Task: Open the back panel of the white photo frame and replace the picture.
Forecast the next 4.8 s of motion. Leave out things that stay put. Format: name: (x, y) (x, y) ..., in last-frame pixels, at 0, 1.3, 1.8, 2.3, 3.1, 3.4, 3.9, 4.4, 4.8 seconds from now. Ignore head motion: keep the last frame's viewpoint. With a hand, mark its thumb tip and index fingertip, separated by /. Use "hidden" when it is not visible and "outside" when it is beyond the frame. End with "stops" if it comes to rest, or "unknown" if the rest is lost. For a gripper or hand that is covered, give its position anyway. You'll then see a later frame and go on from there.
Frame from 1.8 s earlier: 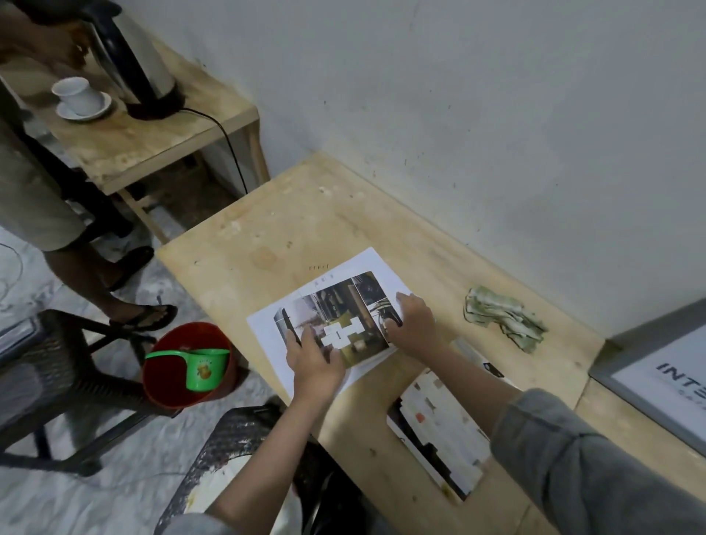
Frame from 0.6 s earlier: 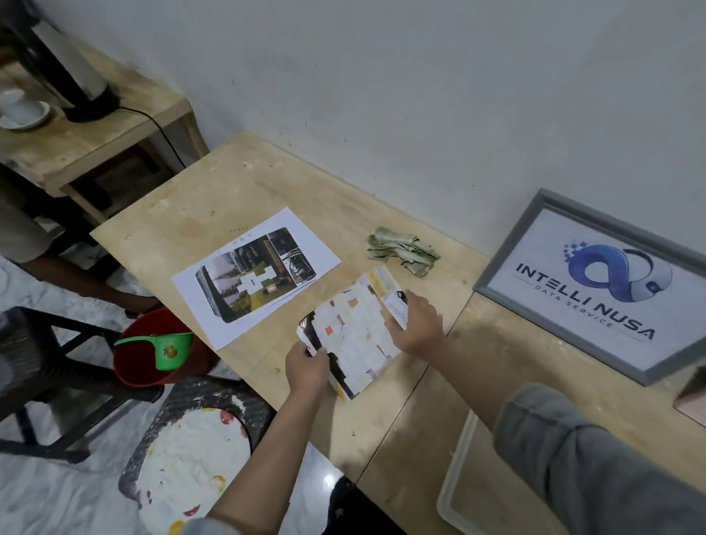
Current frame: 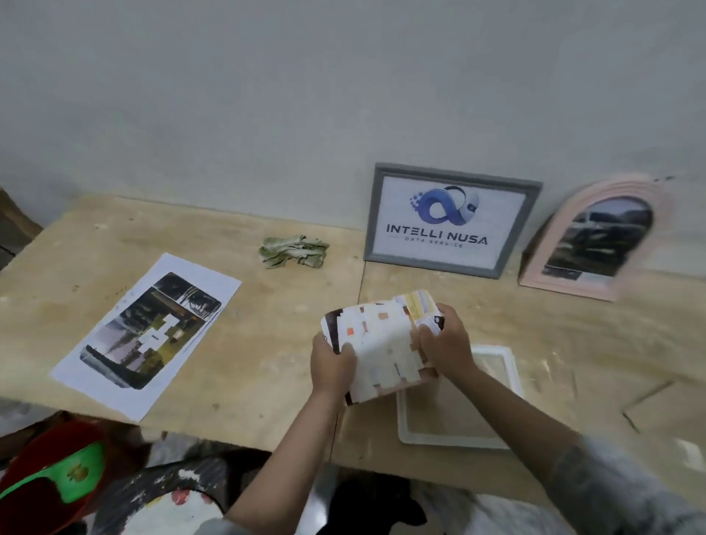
car interior photo with patchy white back: (382, 346) (452, 394) (430, 382) (430, 382) (430, 382) (430, 382) hidden hidden hidden
brown back panel with stand: (656, 425) (656, 425) (656, 425) (630, 423) (534, 400) (470, 394) (455, 390) (450, 388) (445, 385)
left hand: (344, 350)/(343, 345) (437, 412)/(421, 359) (558, 414)/(536, 390) (641, 441)/(615, 435) (513, 414)/(508, 410) (445, 400)/(443, 403) (431, 400)/(427, 407) (417, 407)/(412, 411) (425, 419)/(399, 389)
right hand: (424, 328)/(427, 310) (485, 410)/(495, 381) (613, 426)/(613, 399) outside (619, 416)/(621, 399) (545, 408)/(545, 388) (512, 401)/(526, 380) (507, 427)/(516, 416) (500, 432)/(505, 396)

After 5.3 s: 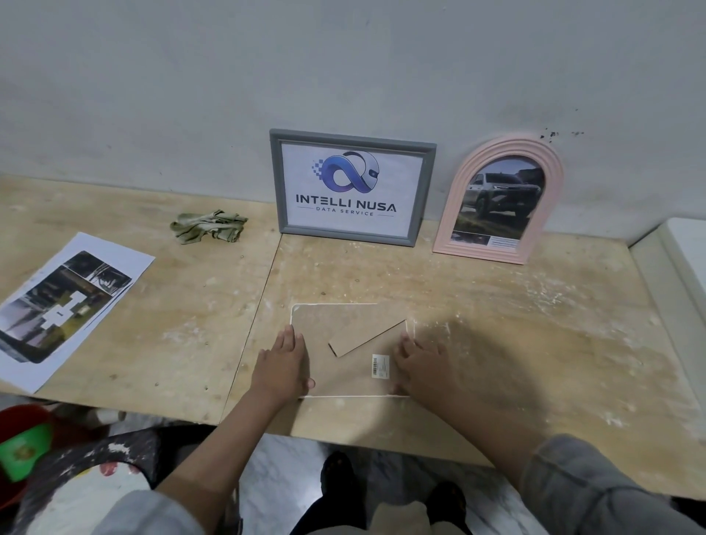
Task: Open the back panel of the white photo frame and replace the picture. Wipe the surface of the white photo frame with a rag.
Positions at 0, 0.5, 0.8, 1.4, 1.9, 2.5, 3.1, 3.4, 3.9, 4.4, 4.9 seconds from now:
car interior photo with patchy white back: hidden hidden hidden hidden hidden hidden hidden (349, 202) (346, 237) (276, 281) (141, 266)
white photo frame: (350, 351) (350, 351) (350, 351) (350, 351) (350, 351) (348, 355) (312, 302) (332, 210) (365, 247) (255, 289) (23, 229)
brown back panel with stand: (350, 350) (347, 351) (348, 352) (349, 352) (350, 349) (351, 348) (338, 262) hidden hidden hidden hidden
left hand: (313, 378)/(298, 330) (305, 387)/(300, 314) (297, 388)/(302, 311) (299, 381)/(310, 305) (299, 378)/(310, 304) (301, 334)/(297, 350) (272, 250)/(273, 255) (297, 253)/(301, 263) (299, 316)/(300, 314) (230, 323)/(236, 323) (79, 287)/(95, 293)
right hand: (394, 383)/(396, 341) (397, 395)/(395, 332) (392, 383)/(387, 312) (391, 372)/(387, 305) (388, 376)/(384, 306) (384, 360)/(405, 331) (397, 299)/(391, 281) (407, 242)/(401, 256) (403, 264)/(385, 271) (331, 278)/(318, 290) (201, 239)/(200, 253)

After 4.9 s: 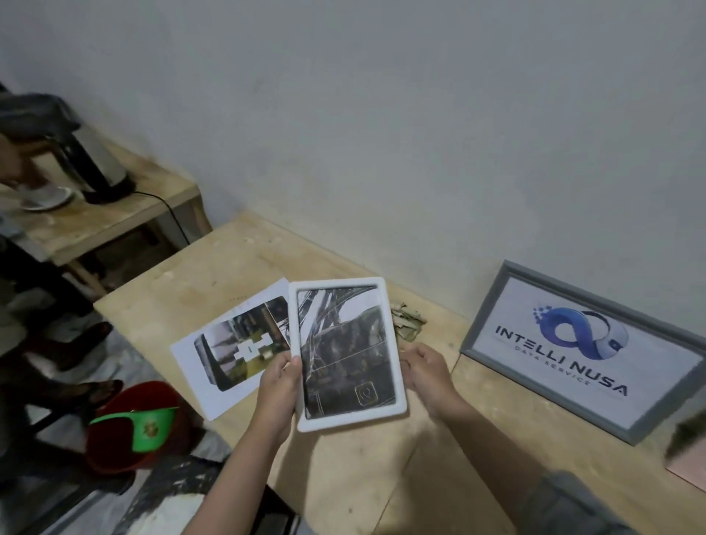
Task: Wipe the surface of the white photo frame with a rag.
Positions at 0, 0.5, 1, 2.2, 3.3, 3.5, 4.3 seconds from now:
car interior photo with patchy white back: (346, 353) (313, 318) (339, 316) (518, 370) (560, 403) (530, 425) (524, 433)
white photo frame: (346, 353) (313, 318) (339, 316) (519, 371) (566, 399) (557, 396) (548, 399)
green rag: (406, 321) (379, 308) (422, 270) (565, 479) (580, 321) (544, 380) (540, 382)
left hand: (296, 356)/(306, 368) (266, 320)/(278, 325) (295, 315)/(304, 321) (449, 357)/(441, 382) (482, 365)/(494, 390) (471, 362)/(490, 383) (459, 364)/(477, 392)
right hand: (402, 345)/(393, 355) (391, 319)/(382, 311) (437, 276)/(429, 267) (602, 479)/(576, 466) (655, 373)/(601, 304) (599, 427)/(552, 369) (599, 402)/(562, 371)

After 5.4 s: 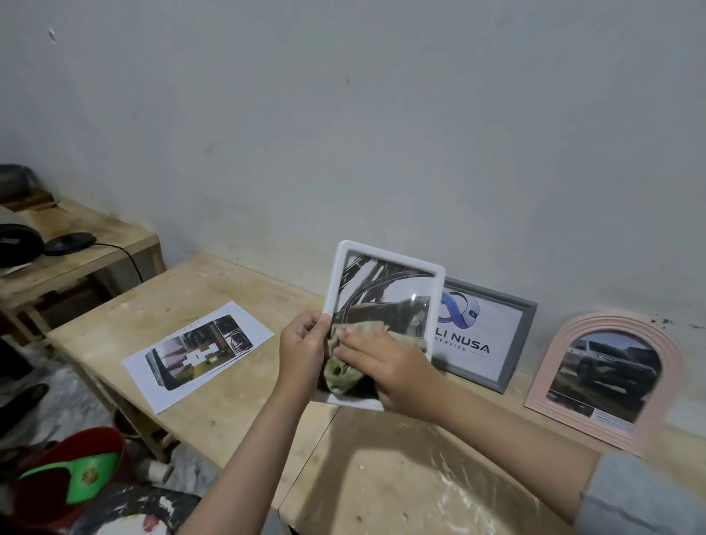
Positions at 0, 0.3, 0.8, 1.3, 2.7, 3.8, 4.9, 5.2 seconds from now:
car interior photo with patchy white back: (381, 309) (366, 319) (366, 289) (357, 317) (365, 314) (345, 303) (391, 324) (365, 347)
white photo frame: (378, 325) (364, 326) (366, 306) (357, 317) (365, 314) (345, 306) (387, 345) (366, 362)
green rag: (351, 359) (348, 390) (345, 327) (369, 378) (396, 302) (372, 360) (332, 326) (327, 380)
left hand: (330, 314)/(330, 333) (317, 316)/(327, 325) (322, 301)/(323, 313) (307, 310)/(317, 315) (313, 305)/(323, 320) (316, 314)/(320, 324) (336, 350)/(351, 344) (314, 343)/(332, 357)
right hand: (369, 358)/(340, 348) (366, 384)/(342, 382) (377, 345)/(343, 320) (396, 373)/(381, 375) (440, 315)/(405, 287) (391, 384)/(381, 341) (377, 350)/(349, 311) (371, 390)/(332, 364)

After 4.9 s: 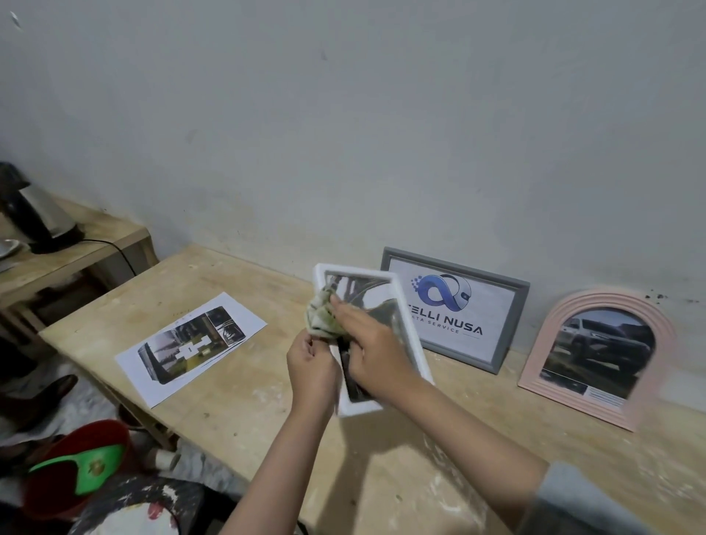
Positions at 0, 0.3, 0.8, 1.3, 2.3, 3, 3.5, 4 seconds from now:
car interior photo with patchy white back: (375, 312) (350, 336) (307, 354) (230, 319) (263, 303) (516, 411) outside outside
white photo frame: (372, 334) (351, 352) (307, 356) (230, 319) (263, 303) (516, 411) outside outside
green rag: (324, 314) (321, 368) (299, 441) (333, 345) (349, 328) (317, 315) (317, 315) hidden
left hand: (320, 341)/(334, 335) (298, 335)/(316, 348) (261, 353)/(267, 358) (186, 322)/(195, 325) (227, 297)/(235, 301) (464, 383)/(479, 391) (683, 418)/(677, 374) outside
right hand: (361, 340)/(331, 301) (356, 380)/(317, 356) (324, 416)/(280, 408) (321, 321)/(309, 325) (311, 288)/(308, 289) (548, 446)/(575, 405) outside outside

